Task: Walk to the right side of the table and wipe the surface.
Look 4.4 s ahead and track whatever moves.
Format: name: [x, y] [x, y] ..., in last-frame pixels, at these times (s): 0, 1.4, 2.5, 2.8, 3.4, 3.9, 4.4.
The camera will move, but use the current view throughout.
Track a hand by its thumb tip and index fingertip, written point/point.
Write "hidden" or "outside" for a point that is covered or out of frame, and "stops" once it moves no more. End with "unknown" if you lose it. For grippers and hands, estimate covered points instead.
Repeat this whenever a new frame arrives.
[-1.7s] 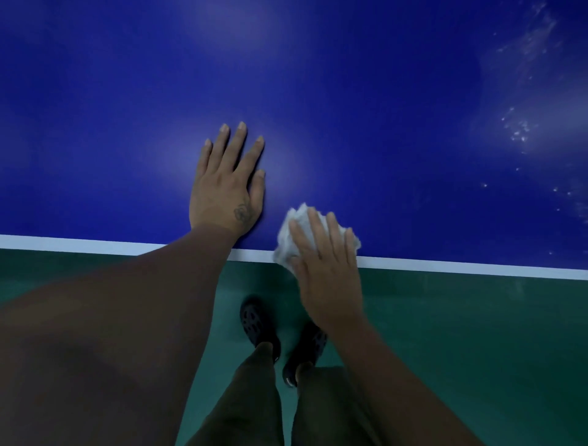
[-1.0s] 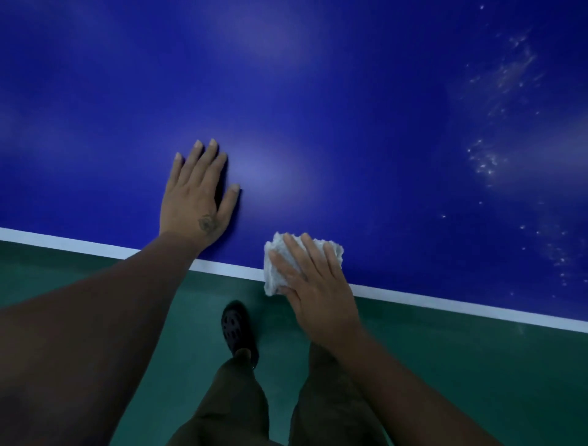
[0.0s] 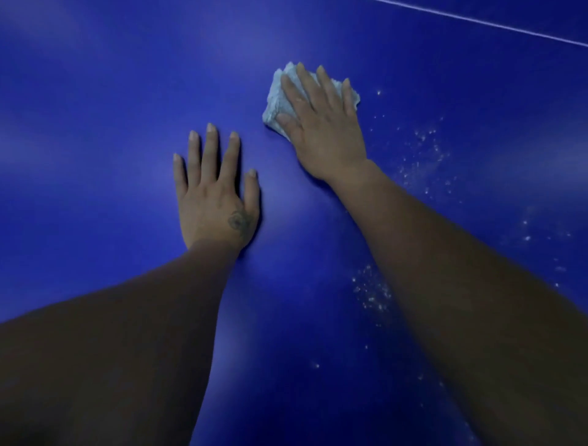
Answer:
crumpled white cloth: [305, 101] [410, 186] [306, 206] [387, 109] [416, 237] [384, 242] [349, 196]
left hand: [248, 170]/[227, 133] [248, 169]/[226, 133] [240, 236]/[225, 197] stops
right hand: [287, 118]/[292, 79] [388, 193]/[407, 163] [282, 224]/[287, 184] [370, 122]/[371, 83] [393, 246]/[403, 214] [363, 256]/[373, 219] [332, 212]/[343, 173]

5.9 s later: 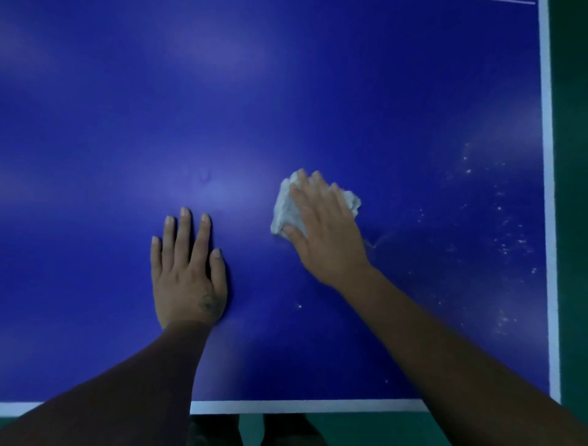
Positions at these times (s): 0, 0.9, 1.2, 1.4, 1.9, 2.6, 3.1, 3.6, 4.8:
crumpled white cloth: [311, 206] [383, 227] [368, 236] [356, 220] [269, 232] [346, 248] [340, 270] [303, 224] [307, 233]
left hand: [211, 249]/[196, 216] [210, 251]/[194, 217] [211, 251]/[195, 217] [210, 251]/[195, 216] [209, 250]/[196, 216] [211, 251]/[196, 216] [211, 251]/[196, 217] [204, 275]/[193, 242] [203, 275]/[193, 241]
right hand: [290, 219]/[300, 182] [367, 231]/[393, 205] [350, 234]/[377, 207] [335, 219]/[357, 189] [254, 255]/[237, 222] [330, 249]/[348, 217] [321, 264]/[349, 236] [277, 236]/[281, 199] [288, 240]/[287, 212]

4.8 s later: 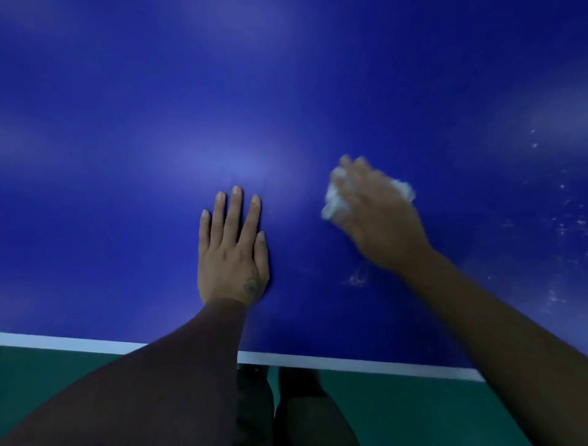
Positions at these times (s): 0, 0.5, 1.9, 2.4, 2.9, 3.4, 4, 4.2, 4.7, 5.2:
crumpled white cloth: [363, 197] [336, 280] [261, 301] [276, 305] [356, 316] [439, 162] outside outside outside [587, 65]
left hand: [256, 231]/[248, 196] [212, 266]/[199, 230] [210, 267]/[201, 229] [210, 270]/[199, 231] [271, 284]/[255, 248] [400, 164]/[376, 134] [433, 94]/[405, 63] [430, 94]/[405, 62] [430, 94]/[405, 62] [442, 147]/[419, 111]
right hand: [343, 203]/[342, 174] [314, 272]/[342, 243] [233, 309]/[236, 273] [242, 308]/[260, 271] [329, 316]/[350, 281] [416, 174]/[421, 140] [491, 7]/outside outside outside [571, 61]/[585, 31]

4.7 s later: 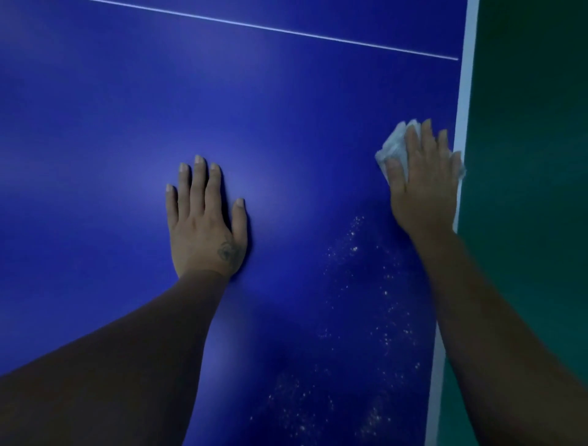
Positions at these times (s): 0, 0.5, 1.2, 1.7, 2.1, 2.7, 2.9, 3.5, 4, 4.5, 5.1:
crumpled white cloth: [415, 156] [401, 170] [366, 144] [390, 182] [396, 292] [376, 245] [316, 285] [333, 326] [391, 347] [396, 375] [278, 373]
left hand: [233, 198]/[205, 165] [245, 255]/[218, 217] [246, 258]/[219, 220] [245, 258]/[218, 221] [245, 259]/[219, 221] [246, 259]/[220, 221] [235, 317]/[212, 277] [230, 328]/[211, 290] [229, 327]/[211, 289] [230, 328]/[210, 289] [216, 367]/[205, 328]
right hand: [398, 155]/[417, 127] [379, 167]/[399, 134] [339, 153]/[354, 112] [370, 192]/[374, 154] [383, 305]/[380, 265] [354, 249]/[366, 210] [292, 301]/[293, 260] [318, 345]/[309, 305] [374, 361]/[372, 321] [375, 381]/[383, 341] [261, 399]/[250, 355]

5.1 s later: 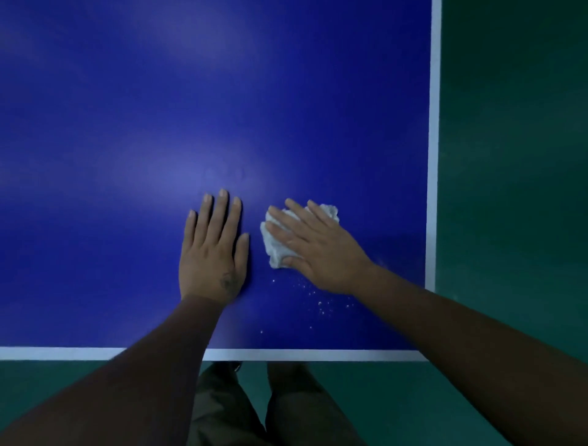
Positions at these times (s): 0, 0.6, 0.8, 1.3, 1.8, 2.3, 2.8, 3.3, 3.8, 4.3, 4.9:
crumpled white cloth: [295, 234] [382, 200] [404, 226] [380, 298] [352, 306] [335, 283] [346, 285] [332, 239] [328, 292] [331, 319] [273, 350]
left hand: [240, 232]/[228, 199] [240, 251]/[227, 217] [240, 251]/[227, 217] [240, 256]/[227, 223] [223, 283]/[214, 249] [222, 281]/[213, 249] [223, 280]/[214, 249] [223, 281]/[213, 249] [221, 280]/[212, 248] [222, 283]/[214, 250] [127, 297]/[112, 262]
right hand: [282, 256]/[270, 220] [366, 209]/[366, 176] [389, 227]/[399, 198] [366, 294]/[395, 272] [340, 302]/[370, 281] [322, 295]/[328, 260] [330, 292]/[345, 260] [314, 244]/[331, 212] [313, 302]/[320, 269] [317, 327]/[321, 294] [259, 356]/[264, 323]

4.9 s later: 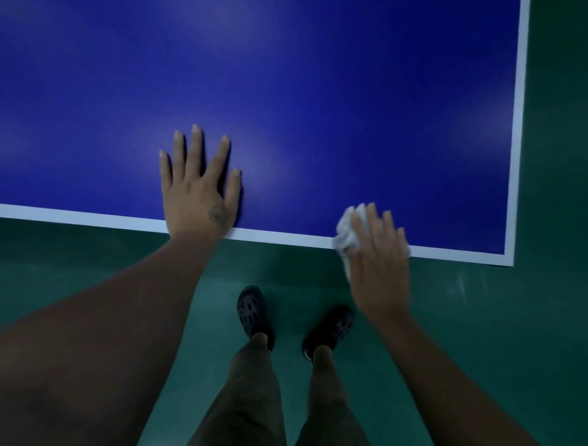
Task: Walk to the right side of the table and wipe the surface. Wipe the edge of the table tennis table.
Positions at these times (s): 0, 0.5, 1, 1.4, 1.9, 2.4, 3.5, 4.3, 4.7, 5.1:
crumpled white cloth: [366, 238] [284, 226] [292, 240] [289, 306] [284, 308] [152, 380] outside outside outside outside
left hand: [233, 169]/[218, 136] [230, 166]/[217, 134] [191, 224]/[179, 195] [163, 299]/[146, 259] [147, 363]/[122, 314] outside outside outside outside outside
right hand: [348, 246]/[357, 211] [267, 238]/[271, 203] [282, 248]/[290, 219] [288, 297]/[300, 262] [291, 303]/[294, 297] [165, 393]/[150, 367] outside outside outside outside

